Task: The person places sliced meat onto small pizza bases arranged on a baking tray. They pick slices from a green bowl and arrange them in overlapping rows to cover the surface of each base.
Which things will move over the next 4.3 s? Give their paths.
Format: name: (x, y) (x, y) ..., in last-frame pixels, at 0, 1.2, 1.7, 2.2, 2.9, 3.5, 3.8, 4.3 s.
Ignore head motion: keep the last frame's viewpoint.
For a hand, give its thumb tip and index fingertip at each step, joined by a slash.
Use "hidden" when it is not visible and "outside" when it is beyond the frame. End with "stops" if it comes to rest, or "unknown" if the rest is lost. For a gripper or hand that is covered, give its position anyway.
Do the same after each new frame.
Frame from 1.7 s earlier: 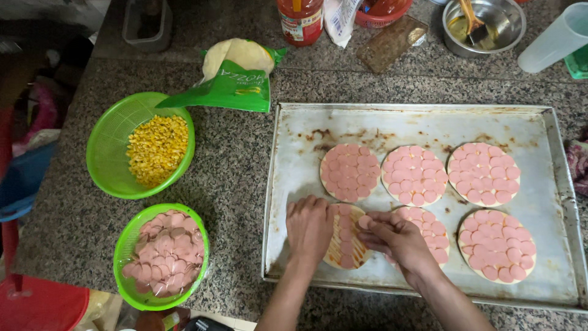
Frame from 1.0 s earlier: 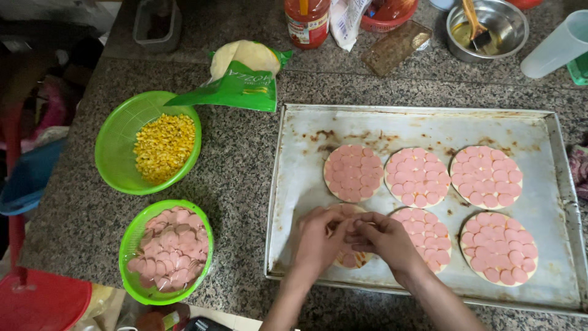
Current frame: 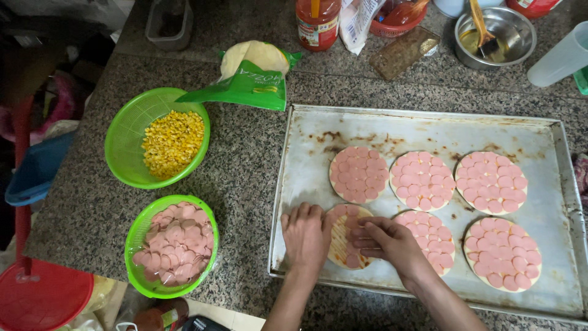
handful of pink meat slices: hidden outside outside outside (463, 272) (380, 246) (373, 245) (371, 243)
left hand: (334, 213)/(320, 216) outside outside outside (465, 273)/(461, 278) (314, 233)/(313, 239) (328, 228)/(324, 235) (335, 231)/(334, 232)
right hand: (367, 226)/(358, 224) outside outside outside (468, 260)/(455, 261) (378, 242)/(366, 235) (374, 245)/(363, 235) (370, 243)/(370, 245)

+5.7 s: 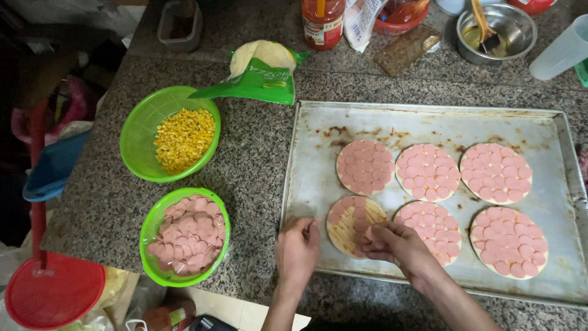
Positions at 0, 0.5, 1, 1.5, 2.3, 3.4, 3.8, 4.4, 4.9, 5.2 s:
handful of pink meat slices: (372, 234) (372, 237) (367, 237) (360, 240) (375, 233) (364, 250) (374, 242) stops
left hand: (314, 224)/(315, 223) (331, 226)/(326, 234) (335, 229)/(332, 237) (355, 232)/(360, 230) (320, 235)/(321, 237) (350, 238)/(347, 242) (351, 249)/(344, 256) (344, 244)/(338, 249) (364, 250)/(367, 247) (367, 241)/(364, 246)
right hand: (371, 229)/(367, 239) (372, 233)/(366, 229) (365, 236)/(359, 227) (364, 235)/(352, 230) (381, 227)/(374, 231) (363, 245)/(357, 238) (380, 241)/(372, 231) (380, 241)/(379, 228) (376, 238)/(372, 220) (375, 237)/(365, 229)

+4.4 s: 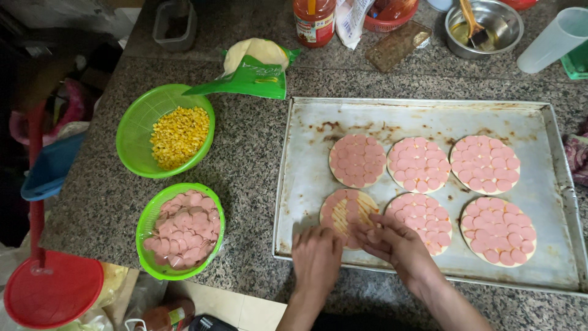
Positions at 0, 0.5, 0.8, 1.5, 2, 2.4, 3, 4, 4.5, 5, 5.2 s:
handful of pink meat slices: (372, 235) (367, 238) (368, 236) (361, 235) (384, 225) (380, 226) (367, 227) (367, 231) (377, 224) (371, 225) (367, 227)
left hand: (337, 237)/(331, 242) (356, 241)/(359, 239) (358, 232)/(356, 238) (355, 226)/(356, 224) (341, 207)/(342, 207) (331, 209)/(344, 199) (360, 218)/(363, 211) (358, 231)/(360, 226) (340, 214)/(337, 214) stops
right hand: (371, 233)/(371, 220) (369, 231)/(365, 214) (368, 230)/(358, 222) (360, 235)/(354, 232) (385, 223)/(380, 213) (383, 223)/(377, 215) (375, 226)/(367, 222) (367, 224)/(361, 226) (385, 216)/(377, 222) (375, 227)/(368, 224) (372, 227)/(368, 226)

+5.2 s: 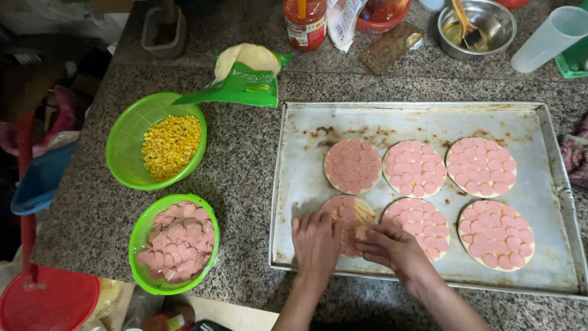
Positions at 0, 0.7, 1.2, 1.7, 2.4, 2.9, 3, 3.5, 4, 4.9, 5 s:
handful of pink meat slices: hidden hidden hidden hidden outside outside outside outside (408, 237) (376, 228) (376, 228)
left hand: (338, 219)/(331, 225) (343, 235)/(343, 235) (335, 230)/(331, 239) (411, 256)/(410, 258) outside outside outside outside (418, 238)/(414, 237) (339, 213)/(336, 216) (337, 211)/(333, 216)
right hand: (368, 234)/(364, 233) (372, 231)/(363, 232) (372, 232)/(362, 237) (438, 237)/(426, 234) outside outside outside (587, 260)/(563, 258) (409, 227)/(403, 229) (373, 222)/(367, 226) (373, 223)/(368, 225)

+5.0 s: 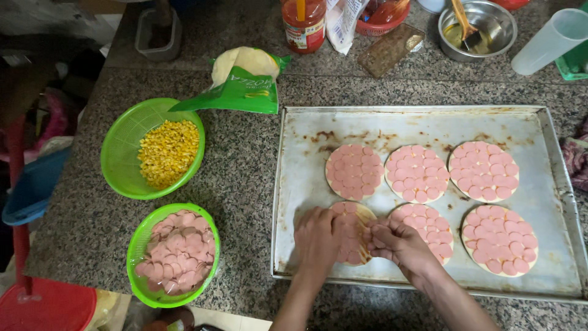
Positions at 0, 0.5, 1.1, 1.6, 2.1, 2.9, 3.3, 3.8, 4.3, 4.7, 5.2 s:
handful of pink meat slices: (378, 234) (366, 242) (364, 240) (367, 237) (360, 237) (357, 240) (366, 237) (364, 240) (372, 242) (386, 234) (401, 232)
left hand: (338, 218)/(334, 222) (348, 223)/(353, 223) (331, 231)/(329, 226) (329, 226)/(332, 219) (338, 222)/(336, 223) (346, 239)/(348, 233) (336, 238)/(335, 242) (330, 233)/(325, 239) (369, 239)/(364, 241) (378, 228)/(376, 234) (363, 208)/(358, 216)
right hand: (374, 229)/(369, 231) (361, 233)/(358, 235) (359, 234)/(350, 233) (365, 231)/(356, 227) (362, 231)/(355, 230) (358, 237)/(351, 239) (369, 235)/(364, 234) (366, 236)/(362, 239) (374, 234)/(370, 240) (391, 227)/(381, 232) (403, 225)/(396, 222)

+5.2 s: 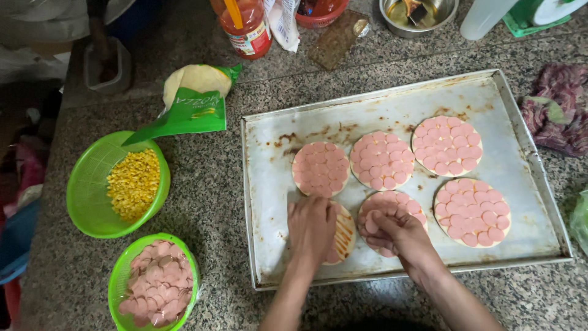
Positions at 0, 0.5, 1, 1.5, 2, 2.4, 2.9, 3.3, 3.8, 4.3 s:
handful of pink meat slices: (373, 222) (367, 222) (360, 222) (376, 216) (372, 219) (369, 221) (363, 230) (381, 221) (375, 222) (369, 230)
left hand: (332, 205)/(329, 213) (331, 203)/(328, 210) (357, 219)/(350, 231) (345, 213)/(340, 213) (339, 213)/(339, 213) (340, 210)/(337, 216) (351, 231)/(350, 238) (347, 227)/(343, 237) (347, 223)/(342, 226) (367, 230)/(368, 217)
right hand: (372, 215)/(366, 213) (371, 214)/(366, 216) (366, 216)/(364, 219) (379, 215)/(373, 214) (374, 217)/(371, 217) (374, 215)/(365, 216) (366, 224)/(359, 232) (382, 214)/(378, 216) (378, 220)/(371, 218) (374, 220)/(365, 231)

